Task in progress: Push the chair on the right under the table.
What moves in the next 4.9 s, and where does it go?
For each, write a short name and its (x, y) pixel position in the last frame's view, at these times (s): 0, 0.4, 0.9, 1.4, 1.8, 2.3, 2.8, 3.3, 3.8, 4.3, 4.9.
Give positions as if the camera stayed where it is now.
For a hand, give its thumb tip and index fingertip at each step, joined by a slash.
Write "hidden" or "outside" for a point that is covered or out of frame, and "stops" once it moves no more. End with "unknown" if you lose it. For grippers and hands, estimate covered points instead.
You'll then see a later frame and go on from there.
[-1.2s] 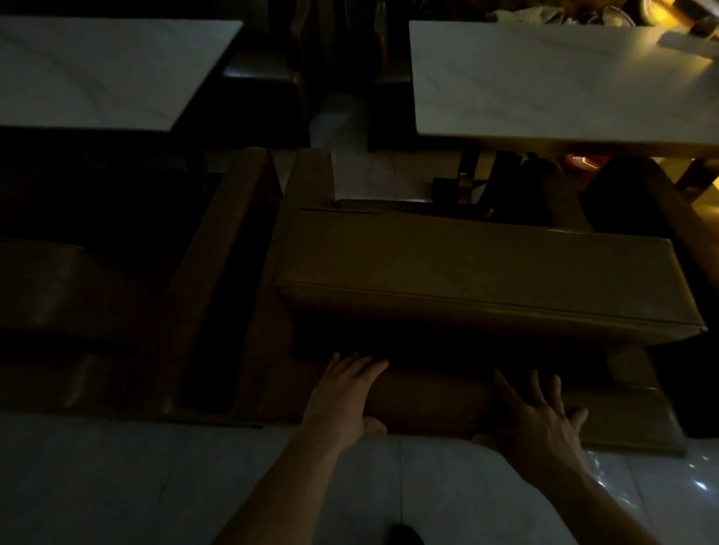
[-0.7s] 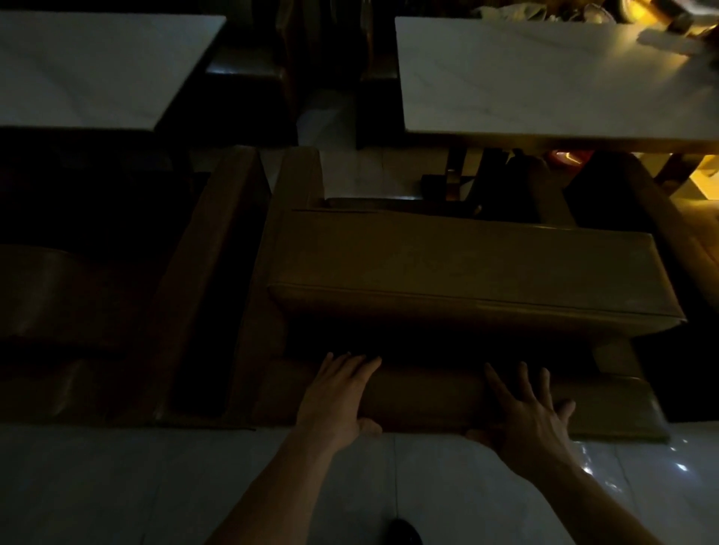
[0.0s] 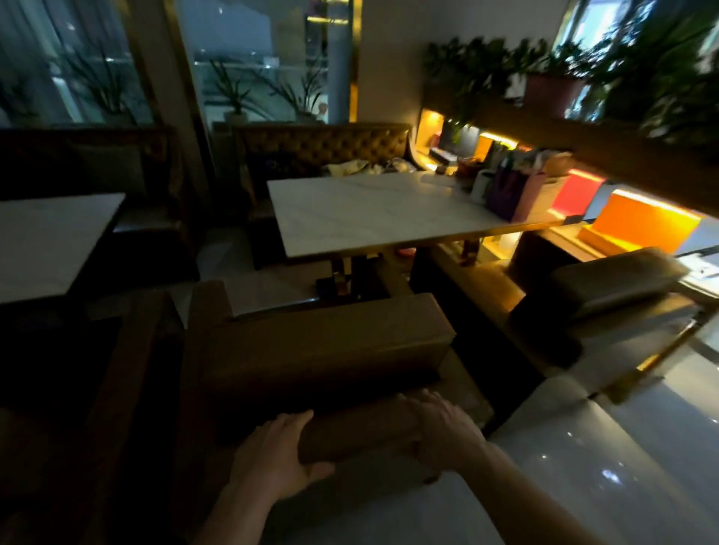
brown leather armchair: (567, 309) (567, 309) (567, 309) (567, 309) (567, 309) (571, 303) (575, 309) (583, 331) (564, 314) (561, 309) (558, 308)
left hand: (339, 463)/(314, 406) (488, 426)/(450, 371) (671, 372)/(623, 332) (678, 324)/(649, 301) (638, 329)/(612, 311) (617, 338)/(588, 317) (619, 351)/(589, 331) (644, 387)/(605, 366) (608, 366)/(578, 343) (601, 359)/(573, 336) (597, 358)/(572, 334)
right hand: (398, 445)/(398, 389) (535, 408)/(523, 352) (695, 371)/(695, 330) (718, 319)/(717, 301) (655, 319)/(646, 299) (637, 329)/(629, 301) (645, 340)/(630, 320) (665, 369)/(647, 349) (637, 348)/(619, 326) (634, 343)/(618, 322) (628, 347)/(615, 322)

